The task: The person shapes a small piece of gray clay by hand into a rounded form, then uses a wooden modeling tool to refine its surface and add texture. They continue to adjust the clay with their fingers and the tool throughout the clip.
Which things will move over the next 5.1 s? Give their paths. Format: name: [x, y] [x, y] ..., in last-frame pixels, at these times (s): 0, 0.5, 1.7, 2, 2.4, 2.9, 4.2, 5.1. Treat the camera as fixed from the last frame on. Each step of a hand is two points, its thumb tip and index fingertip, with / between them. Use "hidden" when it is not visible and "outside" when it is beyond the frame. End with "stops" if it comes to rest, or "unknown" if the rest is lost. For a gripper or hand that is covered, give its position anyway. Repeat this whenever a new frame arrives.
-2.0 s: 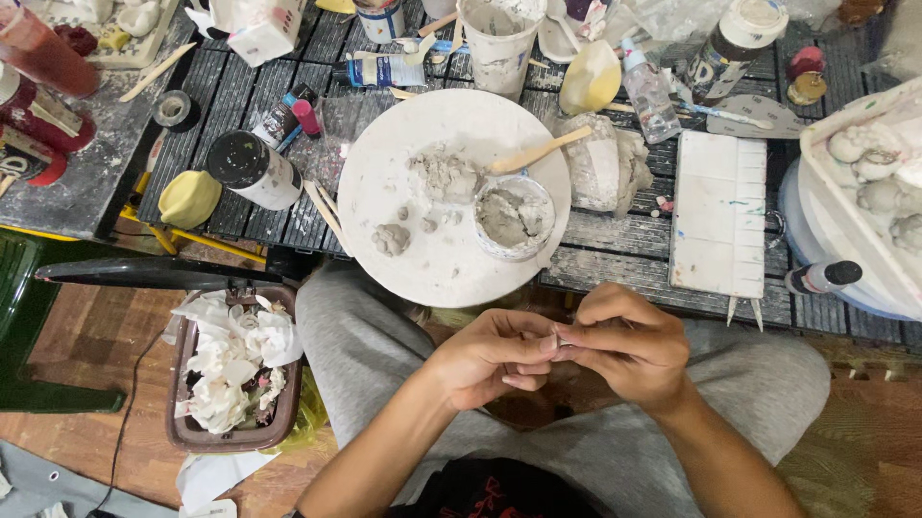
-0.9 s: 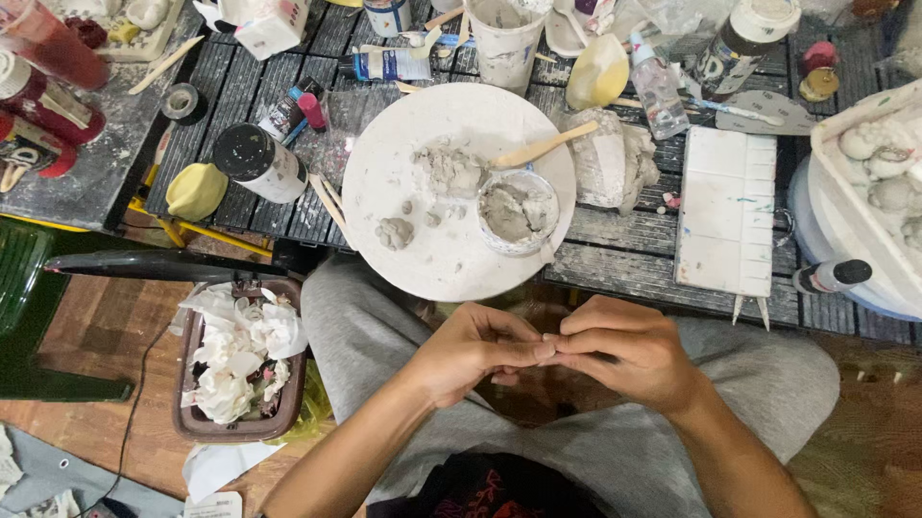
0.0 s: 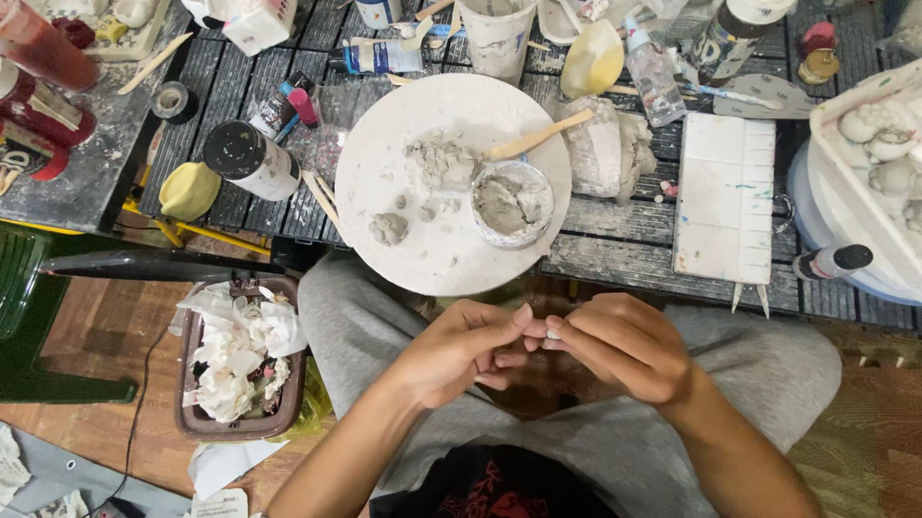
small gray clay bit: [552, 335] [556, 337] [550, 344] [561, 349] [559, 335] [559, 330] [559, 333] [563, 369]
left hand: [519, 310]/[542, 339] [540, 334]/[550, 342] [539, 341]/[543, 350] [553, 341]/[556, 353] [544, 335]/[551, 336] [548, 334]/[557, 332] [548, 341]/[548, 330] [563, 389]/[564, 349]
right hand: [551, 339]/[558, 322] [543, 348]/[555, 322] [553, 363]/[552, 338] [566, 358]/[565, 336] [558, 344]/[564, 324] [556, 345]/[567, 329] [561, 338]/[567, 320] [572, 376]/[569, 361]

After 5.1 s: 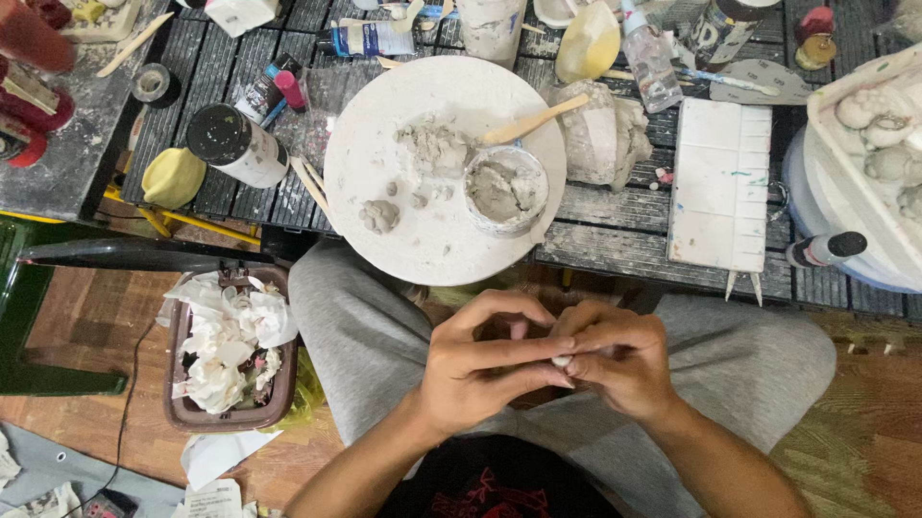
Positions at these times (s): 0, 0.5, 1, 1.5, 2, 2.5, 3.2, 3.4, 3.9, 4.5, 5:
small gray clay bit: [562, 360] [542, 352] [553, 371] [573, 385] [566, 358] [542, 337] [548, 310] [549, 312] [523, 346] [514, 347] hidden
bumpy rounded gray clay figure: [379, 216] [379, 216] [379, 216] [379, 216] [379, 216] [379, 216] [379, 216] [372, 220] [491, 330] [497, 336] [496, 339]
left hand: [561, 381]/[563, 341] [534, 357]/[550, 351] [548, 398]/[560, 361] [563, 395]/[567, 369] [555, 367]/[567, 349] [529, 335]/[542, 339] [393, 236]/[373, 195] [389, 236]/[366, 199] [506, 363]/[504, 309] [508, 367]/[512, 312] [497, 367]/[513, 323]
right hand: [570, 367]/[568, 351] [579, 361]/[579, 332] [563, 388]/[562, 355] [575, 388]/[591, 383] [566, 371]/[579, 352] [545, 347]/[545, 318] [565, 318]/[555, 299] [564, 325]/[556, 303] [531, 358]/[533, 334] [525, 358]/[524, 335] [523, 359]/[522, 335]

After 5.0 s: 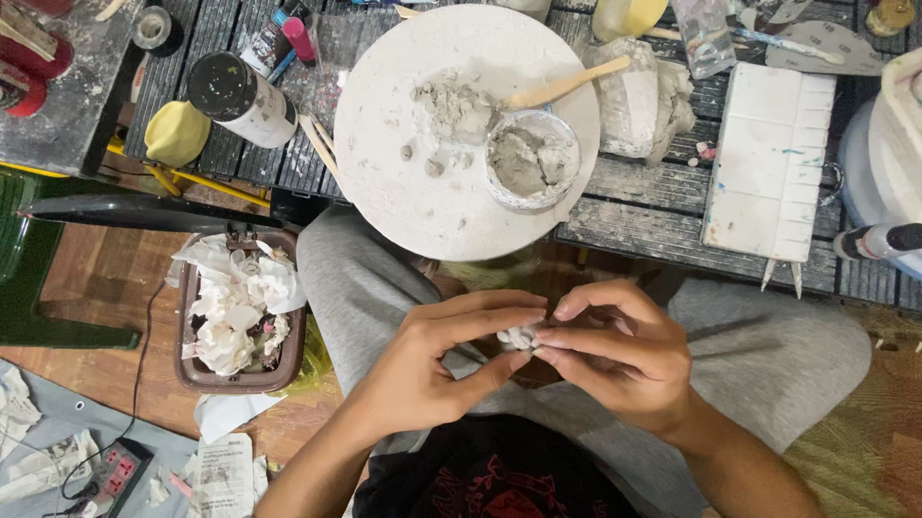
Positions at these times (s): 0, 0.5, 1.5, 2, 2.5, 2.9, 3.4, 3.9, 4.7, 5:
bumpy rounded gray clay figure: [519, 337] [521, 339] [519, 348] [525, 349] [529, 338] [528, 342] [538, 341] [549, 356] [538, 345] [529, 353]
left hand: [516, 363]/[536, 316] [518, 363]/[537, 316] [518, 356]/[538, 324] [514, 348]/[539, 321] [515, 341]/[543, 306] [511, 345]/[533, 311] [525, 359]/[539, 324] [523, 364]/[542, 330] [513, 350]/[534, 322] [509, 366]/[520, 333]
right hand: [544, 353]/[545, 329] [547, 359]/[546, 336] [534, 373]/[544, 329] [526, 398]/[536, 366] [543, 370]/[554, 337] [546, 364]/[552, 347] [560, 362]/[564, 349] [570, 377]/[563, 279] [548, 383]/[563, 352] [543, 372]/[553, 355]

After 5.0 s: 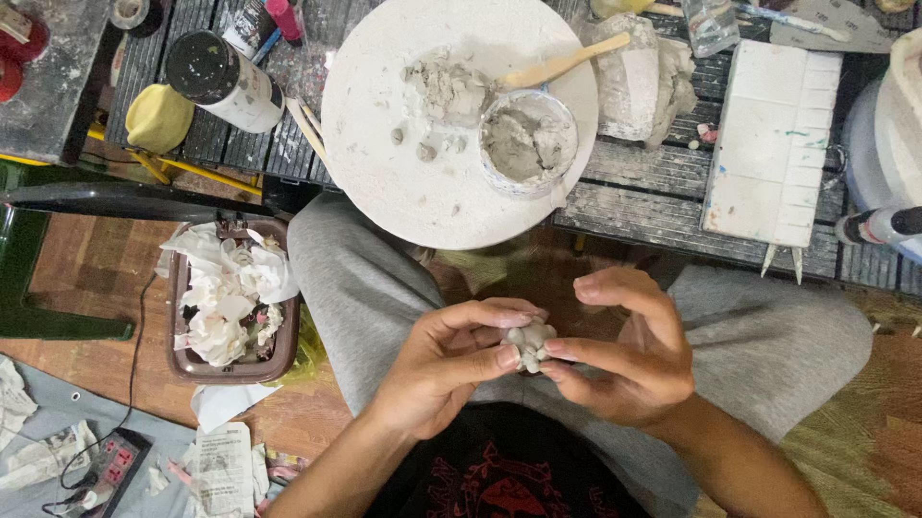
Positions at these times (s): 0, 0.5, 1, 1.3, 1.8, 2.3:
bumpy rounded gray clay figure: [529, 345] [484, 317] [479, 324] [462, 294] [486, 312] [488, 333]
wooden modeling tool: [563, 62] [563, 62] [573, 60] [619, 41] [691, 309] [640, 346]
left hand: [508, 358]/[518, 324] [458, 305]/[482, 286] [479, 340]/[488, 295] [476, 327]/[469, 265] [505, 354]/[498, 283] [507, 367]/[500, 300]
right hand: [542, 363]/[553, 347] [601, 235]/[597, 222] [592, 88]/[591, 57] [653, 71]/[666, 51] [756, 314]/[741, 308] [690, 340]/[685, 338]

